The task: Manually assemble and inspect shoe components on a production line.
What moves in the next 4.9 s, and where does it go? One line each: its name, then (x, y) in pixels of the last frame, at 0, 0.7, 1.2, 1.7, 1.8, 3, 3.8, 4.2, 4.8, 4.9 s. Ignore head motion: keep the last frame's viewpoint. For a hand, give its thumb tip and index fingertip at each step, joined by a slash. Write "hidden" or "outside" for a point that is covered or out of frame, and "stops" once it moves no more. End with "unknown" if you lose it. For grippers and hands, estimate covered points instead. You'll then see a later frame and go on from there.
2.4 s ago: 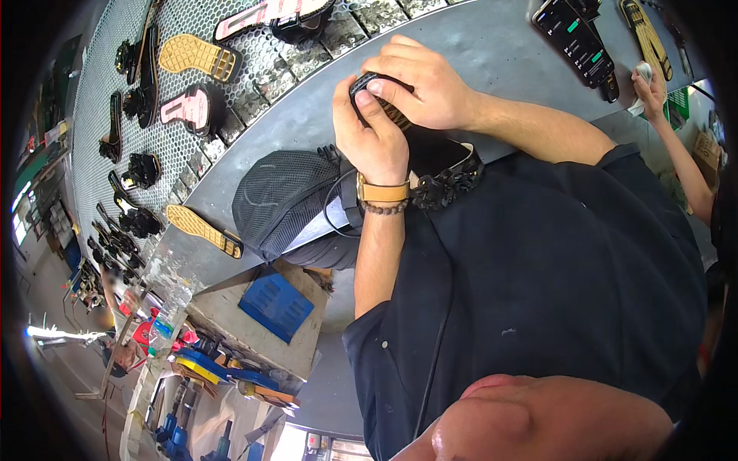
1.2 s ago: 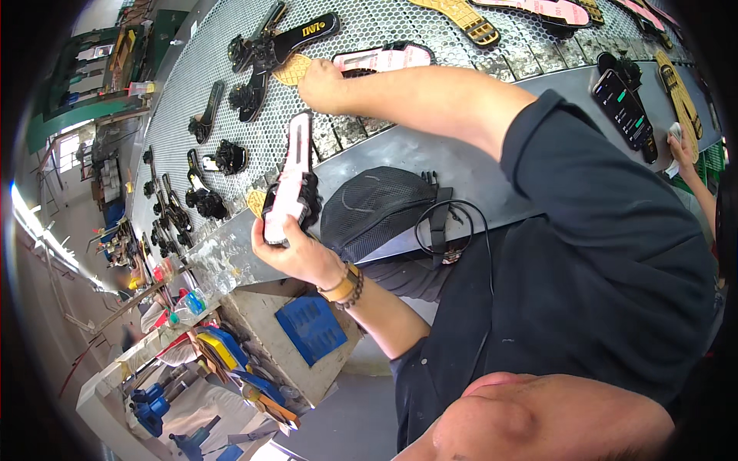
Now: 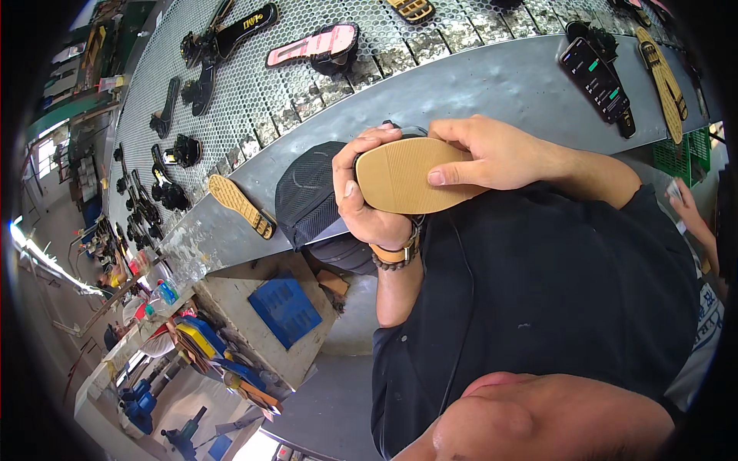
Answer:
black sandal upper with pink underside: (398, 134) (395, 140) (420, 8) (414, 130) (407, 136) (444, 138) (301, 86) (428, 97) (416, 80) (396, 42)
tan rubber sole: (421, 175) (412, 174) (419, 64) (396, 118) (337, 134) (374, 109) (377, 69) (379, 51) hidden hidden
left hand: (355, 186)/(372, 138) (362, 154)/(354, 130) (383, 136)/(354, 113) (336, 147)/(332, 108) (338, 151)/(330, 110) (409, 114)/(349, 84) (279, 191)/(264, 178) (404, 161)/(381, 128) (340, 108)/(337, 91) (323, 91)/(312, 81)
right hand: (432, 180)/(450, 159) (438, 181)/(445, 162) (449, 60)/(440, 17) (425, 181)/(411, 166) (414, 165)/(395, 129) (408, 111)/(386, 98) (481, 15)/outside (443, 101)/(416, 71) (380, 45)/(398, 58) outside/(362, 11)

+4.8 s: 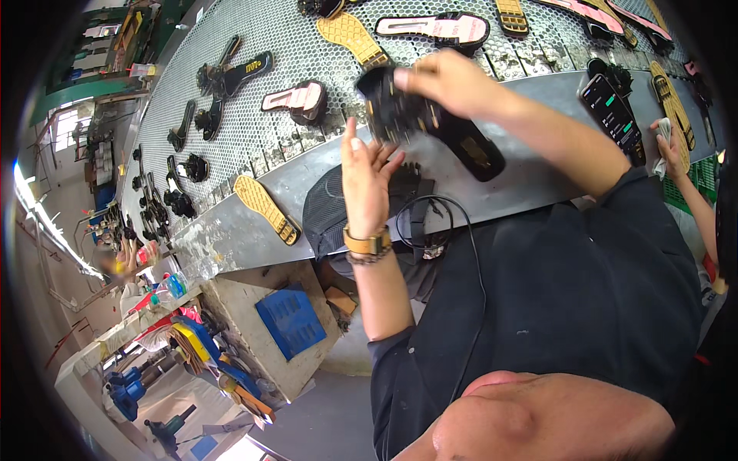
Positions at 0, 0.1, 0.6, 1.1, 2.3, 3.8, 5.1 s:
black sandal upper with pink underside: (429, 121) (414, 78) (286, 69) stops
black sandal upper with pink underside: (295, 100) (295, 100) (255, 173) (364, 210) (454, 148) (499, 125) (464, 139)
tan rubber sole: (352, 40) (352, 40) (343, 33) (457, 102) (475, 187) hidden hidden
left hand: (353, 141)/(353, 121) (339, 121)/(330, 107) (247, 194)/(236, 197) (279, 219)/(272, 181) (405, 195)/(419, 146) (421, 152)/(409, 111) (434, 132)/(397, 118)
right hand: (398, 81)/(416, 93) (390, 17)/(384, 40) (362, 73)/(362, 54) (486, 93)/(446, 87) (473, 192)/(486, 180) (488, 185)/(480, 166) (467, 166)/(461, 127)

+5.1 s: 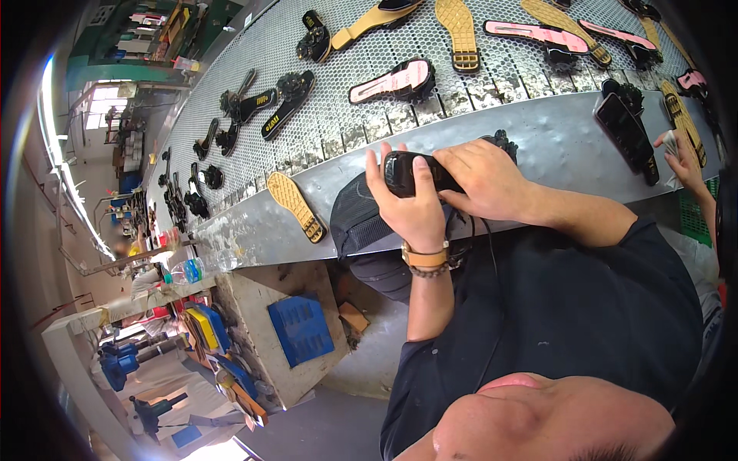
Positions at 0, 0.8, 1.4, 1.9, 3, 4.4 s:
black sandal upper with pink underside: (438, 171) (505, 176) (507, 192) (424, 199) (329, 92) (329, 92)
tan rubber sole: hidden (494, 195) (469, 187) (436, 178) hidden hidden
black flower sandal: (375, 20) (375, 20) (375, 20) (375, 20) (351, 26) (528, 157)
left hand: (414, 163)/(381, 148) (485, 146)/(459, 121) (461, 135)/(462, 130) (349, 211)/(342, 167) (396, 114)/(387, 102) (504, 146)/(486, 122)
right hand: (448, 196)/(441, 158) (484, 137)/(472, 116) (476, 133)/(476, 124) (482, 200)/(485, 167) (362, 42)/(360, 30) (513, 153)/(501, 121)

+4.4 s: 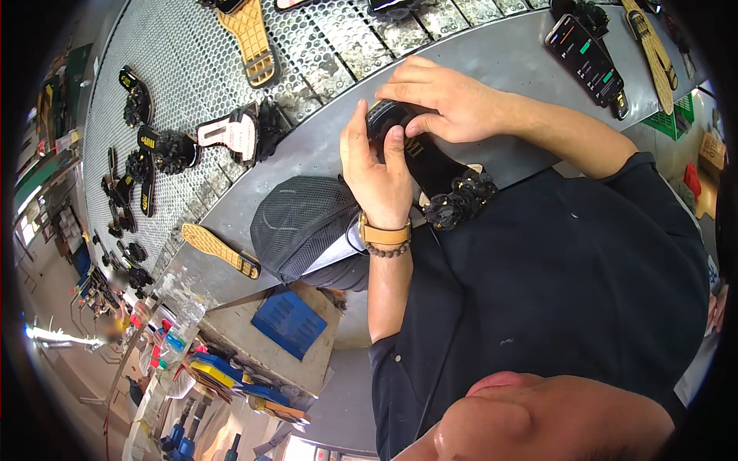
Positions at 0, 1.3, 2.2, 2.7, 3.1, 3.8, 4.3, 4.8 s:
black flower sandal: (430, 161) (451, 155) (442, 114) (157, 79) stops
black sandal upper with pink underside: (236, 133) (236, 133) (236, 133) (220, 181) (231, 248) (411, 166) (433, 120) (386, 142)
tan rubber sole: (248, 40) (248, 40) (248, 40) (230, 41) (239, 57) (458, 64) (476, 16) (465, 136)
left hand: (397, 128)/(362, 102) (389, 100)/(383, 92) (350, 104)/(329, 89) (233, 210)/(228, 201) (231, 305)/(212, 286) (275, 211)/(288, 192) (325, 187)/(309, 180) (372, 129)/(357, 101)
right hand: (413, 133)/(383, 95) (402, 99)/(394, 86) (398, 56)/(395, 48) (234, 102)/(235, 67) (284, 81)/(271, 55) (485, 78)/(451, 55) (520, 44)/(505, 29) (474, 133)/(457, 141)

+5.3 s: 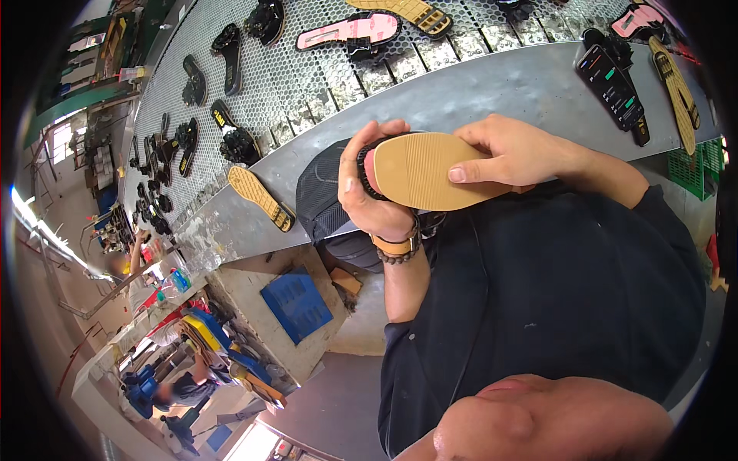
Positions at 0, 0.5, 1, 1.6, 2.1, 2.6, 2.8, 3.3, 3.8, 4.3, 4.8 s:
black sandal upper with pink underside: (369, 168) (419, 140) (413, 147) (500, 107) (461, 123) (428, 131) (428, 135) (437, 128) (451, 133) (493, 144) (436, 193)
tan rubber sole: (436, 172) (440, 178) (446, 176) (463, 75) (410, 116) (371, 150) (375, 144) (387, 128) (401, 109) (450, 100) (460, 163)
left hand: (346, 176)/(369, 124) (376, 183)/(397, 139) (404, 161)/(397, 128) (402, 136)/(370, 112) (385, 123)/(381, 96) (349, 134)/(369, 116) (355, 138)/(375, 120) (405, 120)/(394, 112) (438, 128)/(385, 102) (470, 118)/(433, 92) (421, 234)/(366, 226)
right hand: (454, 180)/(461, 167) (451, 185)/(462, 167) (456, 179)/(470, 164) (481, 60)/(458, 26) (463, 179)/(442, 173) (443, 158)/(434, 113) (447, 161)/(434, 117) (450, 154)/(439, 116) (471, 145)/(470, 109) (467, 112)/(452, 102) (493, 174)/(495, 141)

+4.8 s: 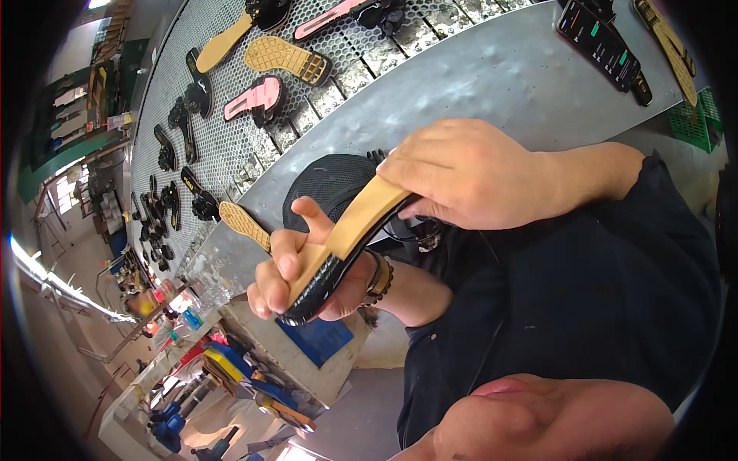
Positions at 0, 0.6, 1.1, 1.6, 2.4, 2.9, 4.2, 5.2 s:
black sandal upper with pink underside: (360, 244) (374, 181) (190, 136) (203, 146) stops
tan rubber sole: (352, 225) (233, 155) (199, 135) hidden hidden hidden hidden hidden
black flower sandal: (231, 37) (231, 37) (231, 37) (210, 46) (446, 138) (465, 123) (467, 97) (186, 119)
black sandal upper with pink underside: (254, 100) (254, 100) (254, 100) (254, 100) (254, 100) (254, 100) (254, 100) (297, 244)
tan rubber sole: (287, 59) (287, 59) (287, 59) (287, 59) (287, 59) (287, 59) (287, 59) (239, 112)
left hand: (312, 311)/(254, 312) (379, 184)/(366, 152) (275, 122)/(264, 113) (267, 137)/(263, 123) (415, 113)/(390, 83) (445, 120)/(403, 87) (391, 79)/(383, 68) (256, 303)/(236, 292)
right hand: (412, 218)/(407, 179) (397, 167)/(400, 168) (192, 101)/(195, 91) (237, 48)/(233, 34) (476, 101)/(443, 80) (455, 105)/(421, 69) (425, 51)/(431, 53) (293, 109)/(277, 89)

